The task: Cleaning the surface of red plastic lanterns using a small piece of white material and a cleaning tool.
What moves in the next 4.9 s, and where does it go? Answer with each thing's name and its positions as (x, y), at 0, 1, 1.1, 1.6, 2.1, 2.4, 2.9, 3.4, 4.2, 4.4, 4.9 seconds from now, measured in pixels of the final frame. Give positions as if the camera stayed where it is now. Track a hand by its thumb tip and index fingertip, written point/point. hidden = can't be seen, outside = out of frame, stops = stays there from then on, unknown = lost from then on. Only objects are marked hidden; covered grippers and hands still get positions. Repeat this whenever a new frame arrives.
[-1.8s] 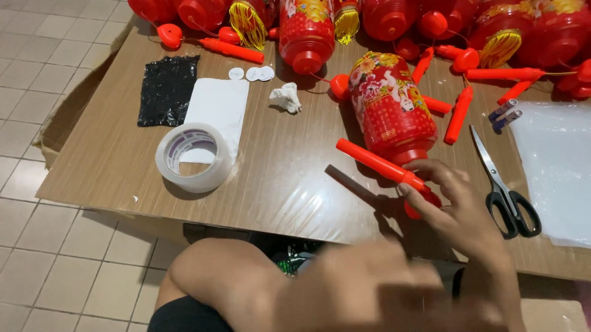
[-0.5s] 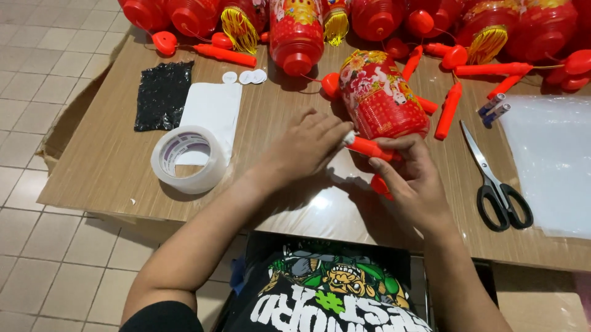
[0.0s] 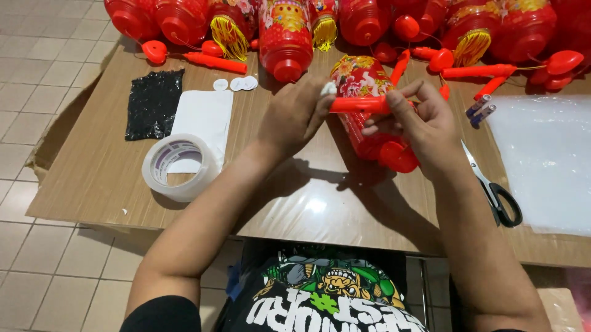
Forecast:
crumpled white tissue: (329, 89) (320, 100) hidden hidden hidden hidden hidden hidden (281, 94) (270, 89) (277, 93)
red plastic lantern with floral print: (366, 109) (360, 98) (360, 98) (365, 93) (364, 96) (367, 96) (364, 96) (359, 96) stops
red plastic lantern handle: (360, 105) (350, 115) (347, 118) (337, 140) (338, 137) (336, 142) (337, 126) (340, 116) (338, 114) (337, 108) (336, 105)
left hand: (332, 104)/(332, 88) (329, 99)/(318, 110) (330, 100)/(315, 120) (340, 118)/(330, 152) (336, 115)/(332, 138) (341, 119)/(332, 147) (326, 98)/(313, 123) (316, 96)/(313, 118) (297, 80)/(295, 105) (281, 69)/(289, 94) (289, 73)/(289, 95)
right hand: (393, 94)/(392, 95) (357, 127)/(360, 103) (351, 132)/(353, 108) (336, 151)/(335, 137) (337, 151)/(335, 132) (330, 159)/(331, 139) (349, 126)/(354, 113) (355, 125)/(363, 107) (362, 119)/(371, 105) (368, 116)/(377, 107) (359, 123)/(371, 113)

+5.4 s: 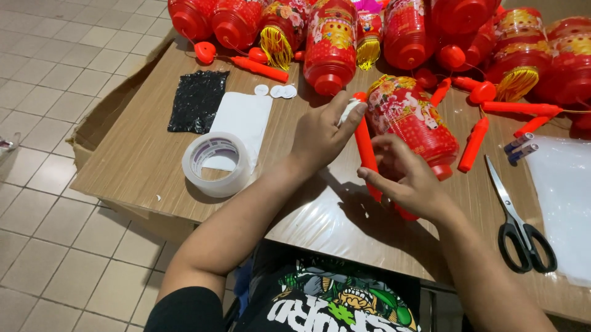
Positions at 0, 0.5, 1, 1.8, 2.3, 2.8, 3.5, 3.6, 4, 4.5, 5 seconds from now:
crumpled white tissue: (348, 112) (350, 112) (379, 134) (370, 135) (371, 133) (349, 117) (349, 115) (350, 115) (340, 109) stops
red plastic lantern with floral print: (411, 123) (412, 124) (394, 123) (393, 124) (392, 125) (388, 125) (387, 124) (387, 124) (385, 125) (386, 124) (389, 120)
red plastic lantern handle: (366, 149) (365, 154) (434, 147) (424, 135) (423, 139) (404, 135) (397, 137) (398, 137) (389, 137) (382, 137) (379, 144)
left hand: (366, 106)/(350, 118) (366, 109)/(356, 113) (384, 140)/(384, 126) (385, 153)/(381, 137) (384, 143)/(379, 131) (368, 116)/(355, 127) (363, 117)/(349, 125) (366, 119)/(352, 122) (359, 106)/(344, 121) (355, 99)/(344, 122) (357, 100)/(343, 123)
right hand: (364, 173)/(366, 145) (358, 176)/(358, 148) (398, 142)/(412, 139) (414, 139)/(412, 127) (413, 132)/(414, 135) (417, 135)/(421, 125) (423, 124)/(410, 157) (425, 119)/(412, 156) (409, 131)/(402, 152) (391, 151)/(398, 139) (393, 145)/(387, 163)

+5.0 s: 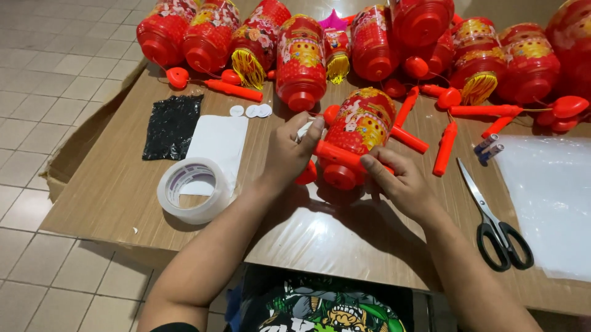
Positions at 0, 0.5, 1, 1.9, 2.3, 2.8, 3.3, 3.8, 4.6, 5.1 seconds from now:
crumpled white tissue: (306, 128) (305, 128) (302, 130) (341, 165) (327, 150) (323, 151) (320, 144) stops
red plastic lantern handle: (351, 160) (351, 159) (346, 160) (356, 185) (354, 174) (351, 176) (349, 172) (348, 171) (349, 173) (353, 171)
left hand: (324, 119)/(314, 142) (325, 119)/(316, 140) (321, 118)/(316, 143) (359, 168)/(337, 165) (347, 147)/(327, 156) (344, 143)/(321, 157) (340, 140)/(316, 156) (340, 139)/(317, 153) (342, 144)/(320, 156) (340, 138)/(320, 155)
right hand: (364, 159)/(361, 177) (357, 170)/(366, 158) (361, 160)/(356, 177) (344, 190)/(341, 174) (342, 183)/(348, 160) (334, 184)/(341, 165) (336, 179)/(339, 164) (340, 177)/(337, 164) (336, 180)/(343, 164) (342, 177)/(354, 158)

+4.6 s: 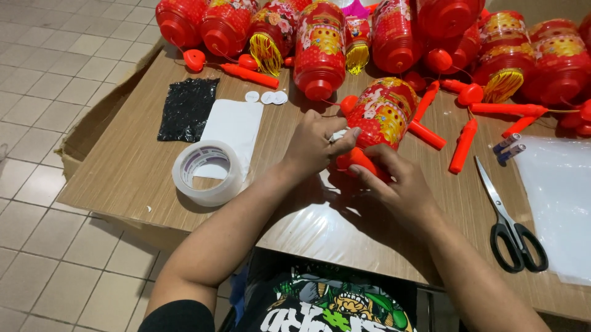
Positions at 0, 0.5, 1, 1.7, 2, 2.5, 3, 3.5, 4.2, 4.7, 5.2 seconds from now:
crumpled white tissue: (338, 136) (340, 135) (342, 133) (342, 134) (347, 137) (349, 138) (328, 117) (356, 135) (341, 137) (335, 124) (355, 147)
red plastic lantern handle: (366, 164) (370, 162) (367, 160) (368, 161) (370, 164) (370, 164) (376, 150) (400, 136) (381, 176) (377, 168) (381, 181)
left hand: (361, 133)/(337, 145) (360, 127)/(338, 144) (361, 127)/(342, 144) (363, 133)/(345, 143) (365, 136)/(349, 144) (368, 137)/(347, 144) (343, 108)/(339, 130) (366, 128)/(379, 137) (363, 132)/(347, 149) (351, 122)/(339, 132) (365, 150)/(361, 147)
right hand: (352, 169)/(360, 154) (358, 167)/(372, 149) (356, 167)/(361, 154) (357, 167)/(362, 156) (355, 169)/(361, 153) (355, 169)/(364, 153) (370, 152)/(371, 150) (406, 141)/(393, 143) (374, 160)/(375, 139) (365, 155)/(370, 134) (345, 186)/(362, 154)

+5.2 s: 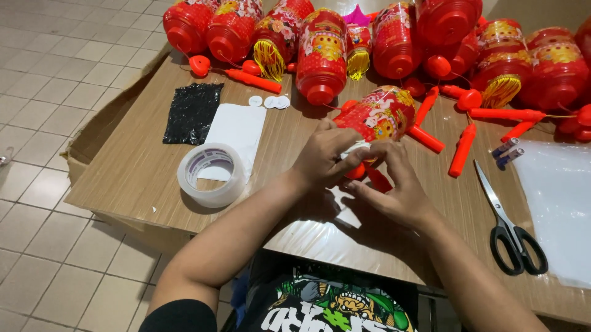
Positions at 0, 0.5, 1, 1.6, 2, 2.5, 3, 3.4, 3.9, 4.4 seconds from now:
crumpled white tissue: (356, 149) (359, 142) (384, 162) (383, 157) (383, 154) (366, 133) (372, 133) (380, 137) (382, 145) (384, 149)
red plastic lantern handle: (380, 183) (407, 231) (407, 231) (407, 231) (407, 231) (407, 231) (400, 223) stops
left hand: (366, 152)/(361, 150) (363, 146)/(364, 140) (384, 168)/(398, 150) (391, 172)/(401, 153) (389, 160)/(393, 144) (369, 139)/(370, 128) (376, 147)/(380, 118) (376, 153)/(389, 122) (379, 158)/(393, 132) (381, 165)/(393, 134)
right hand: (346, 188)/(363, 157) (354, 179)/(355, 146) (377, 164)/(380, 123) (373, 171)/(372, 133) (371, 168)/(364, 139) (371, 165)/(372, 140) (387, 148)/(391, 117) (392, 152)/(391, 119) (391, 153)/(395, 125) (389, 154)/(394, 138)

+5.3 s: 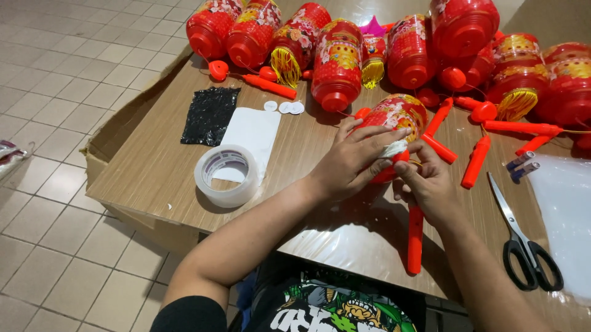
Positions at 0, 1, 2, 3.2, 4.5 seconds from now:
crumpled white tissue: (394, 148) (397, 157) (384, 140) (390, 148) (384, 145)
red plastic lantern handle: (416, 234) (415, 239) (411, 229) (399, 231) (400, 229)
left hand: (390, 163)/(403, 133) (394, 168)/(409, 141) (383, 153)/(391, 130) (383, 159)/(393, 138) (381, 159)/(389, 139)
right hand: (398, 163)/(399, 155) (391, 168)/(388, 145) (400, 158)/(399, 144) (389, 165)/(393, 143) (390, 167)/(405, 129)

